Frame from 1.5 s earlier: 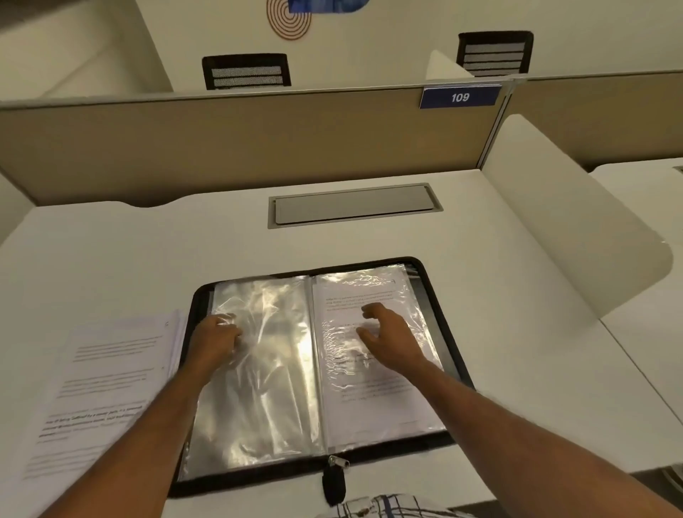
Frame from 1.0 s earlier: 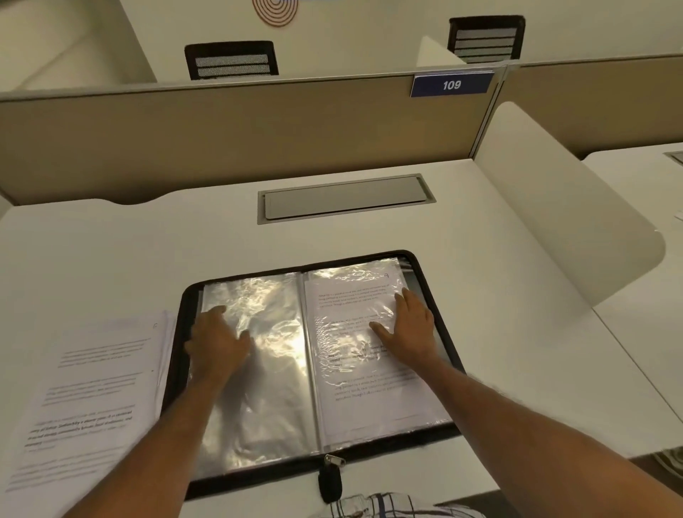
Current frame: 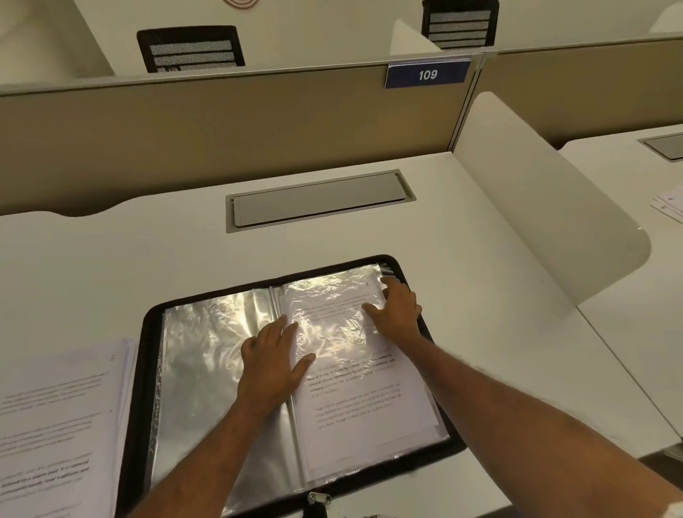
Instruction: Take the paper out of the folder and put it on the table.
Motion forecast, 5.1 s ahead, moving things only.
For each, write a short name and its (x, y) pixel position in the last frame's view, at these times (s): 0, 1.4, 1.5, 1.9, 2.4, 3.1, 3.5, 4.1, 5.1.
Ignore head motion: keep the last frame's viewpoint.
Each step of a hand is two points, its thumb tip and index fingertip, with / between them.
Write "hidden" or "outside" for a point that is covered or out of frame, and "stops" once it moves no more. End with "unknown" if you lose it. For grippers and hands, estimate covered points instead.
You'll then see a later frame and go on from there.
printed sheet numbered 6: (357, 372) (357, 372) (357, 372) (357, 372) (352, 372) (329, 309) (321, 267) (314, 200) (292, 312)
left hand: (311, 353)/(295, 325) (311, 286)/(308, 278) (314, 287)/(310, 283) (322, 295)/(316, 294) (331, 291)/(321, 297) (310, 244)/(306, 240) (284, 238)/(254, 233) (269, 201)/(269, 196) (234, 304)/(233, 292)
right hand: (363, 304)/(382, 280) (366, 264)/(368, 262) (366, 265)/(371, 262) (362, 252)/(363, 246) (363, 251)/(362, 248) (350, 249)/(358, 253) (353, 218)/(355, 222) (352, 169)/(352, 172) (335, 272)/(334, 280)

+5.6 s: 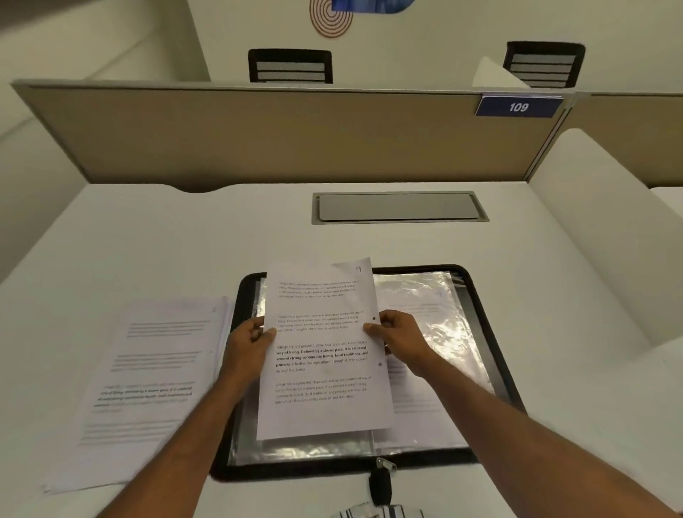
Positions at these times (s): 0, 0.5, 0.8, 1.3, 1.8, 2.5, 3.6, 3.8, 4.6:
printed sheet numbered 6: (322, 347) (259, 365) (221, 372) (166, 382) (170, 379) (148, 377) stops
clear plastic sleeve: (422, 361) (422, 361) (422, 361) (422, 361) (422, 361) (422, 361) (399, 358) (372, 350) (318, 349)
left hand: (273, 330)/(271, 320) (192, 355)/(192, 344) (108, 372)/(88, 363) (111, 389)/(83, 382) (116, 387)/(87, 377) (220, 356)/(200, 332) (365, 338)/(351, 317) (351, 321)/(343, 317) (301, 305)/(314, 322)
right hand: (366, 327)/(368, 327) (303, 347)/(304, 347) (262, 354)/(264, 353) (199, 364)/(206, 360) (205, 354)/(223, 357) (308, 350)/(326, 323) (392, 327)/(423, 311) (371, 332)/(380, 342) (283, 382)/(294, 368)

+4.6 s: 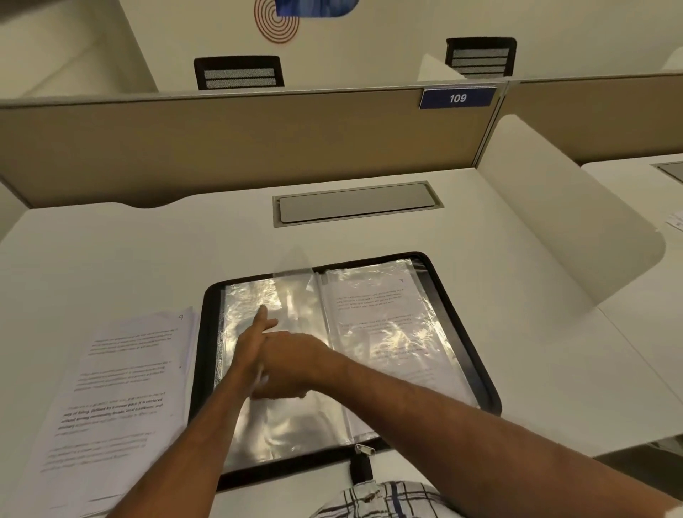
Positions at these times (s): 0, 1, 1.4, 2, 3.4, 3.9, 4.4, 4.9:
clear plastic sleeve: (288, 347) (280, 366) (279, 367) (273, 370) stops
left hand: (266, 306)/(283, 322) (309, 327)/(311, 302) (293, 336)/(287, 341) (258, 345)/(253, 341) (355, 336)/(344, 319) (346, 282)/(337, 263) (355, 264)/(355, 262) (354, 263)/(355, 264)
right hand: (253, 383)/(265, 369) (304, 382)/(305, 368) (340, 340)/(338, 335) (367, 339)/(375, 326) (405, 290)/(416, 281) (388, 258)/(390, 249) (399, 249)/(402, 247) (402, 252)/(409, 250)

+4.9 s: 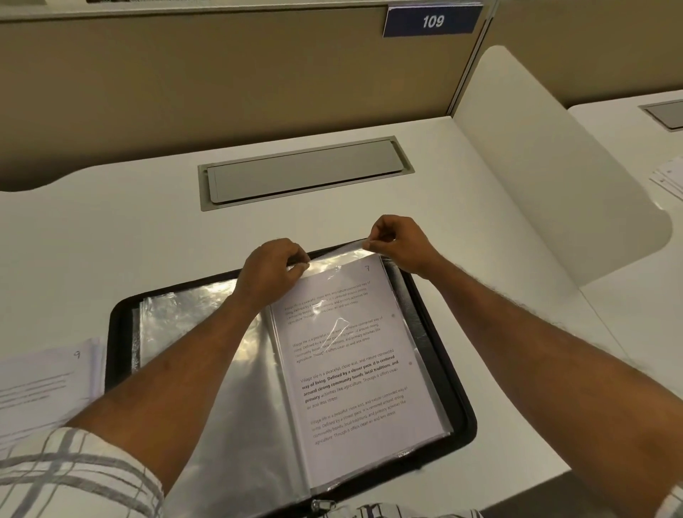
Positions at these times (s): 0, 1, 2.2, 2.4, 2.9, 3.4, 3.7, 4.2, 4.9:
printed sheet numbered 7: (355, 366) (353, 368) (315, 226) (313, 200) (306, 174) (295, 270) (278, 326) (188, 402) (2, 500)
left hand: (304, 264)/(307, 264) (334, 273)/(324, 281) (270, 218)/(250, 215) (271, 215)/(270, 212) (251, 183)/(252, 180) (237, 272)/(234, 263) (206, 317)/(206, 307) (111, 394)/(110, 382) outside
right hand: (364, 246)/(372, 243) (378, 244)/(382, 241) (348, 179)/(348, 182) (353, 156)/(352, 157) (353, 171)/(352, 174) (345, 261)/(344, 260) (332, 312)/(330, 310) (256, 366)/(260, 362) (102, 442)/(101, 446)

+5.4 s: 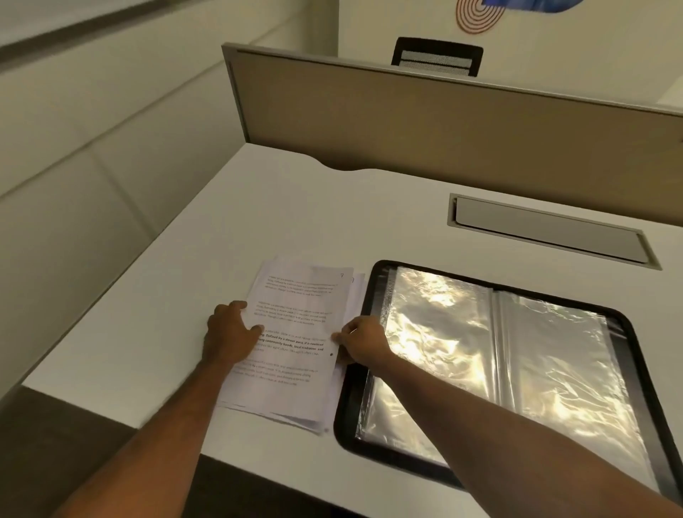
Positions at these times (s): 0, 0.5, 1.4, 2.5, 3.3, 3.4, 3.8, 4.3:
bunch of clear plastic sleeves: (435, 362) (435, 362) (433, 367) (507, 373) (596, 403) (588, 404) (572, 404) (563, 404)
left hand: (262, 328)/(243, 307) (279, 323)/(267, 302) (427, 349)/(379, 318) (523, 346)/(509, 324) (640, 396)/(639, 381) (625, 405)/(624, 385) (561, 417)/(550, 374) (584, 454)/(567, 388)
right hand: (335, 337)/(342, 340) (374, 336)/(381, 338) (531, 390)/(546, 363) (554, 353)/(527, 354) (655, 356)/(615, 361) (642, 346)/(604, 353) (604, 329)/(598, 322) (605, 323)/(602, 318)

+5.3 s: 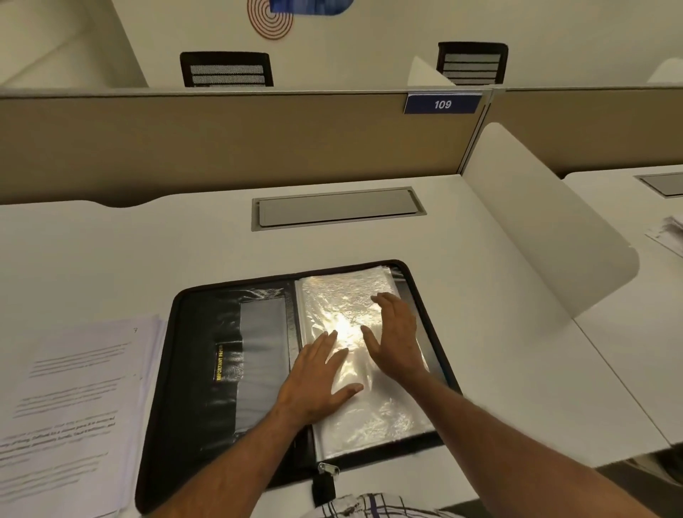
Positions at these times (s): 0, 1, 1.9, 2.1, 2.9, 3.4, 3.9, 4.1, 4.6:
black zip folder: (307, 371) (307, 371) (339, 369) (361, 366) (400, 365) (409, 365) (409, 370) (404, 377) (383, 383)
left hand: (361, 382)/(346, 343) (263, 373)/(230, 342) (297, 363)/(258, 338) (318, 366)/(281, 337) (364, 371)/(324, 340) (360, 373)/(318, 338) (332, 400)/(295, 362) (302, 424)/(266, 370) (198, 465)/(164, 411)
right hand: (364, 328)/(373, 299) (397, 336)/(421, 324) (450, 307)/(457, 311) (468, 305)/(474, 310) (497, 312)/(510, 311) (421, 330)/(430, 309) (359, 373)/(369, 331) (323, 398)/(332, 347) (226, 446)/(242, 385)

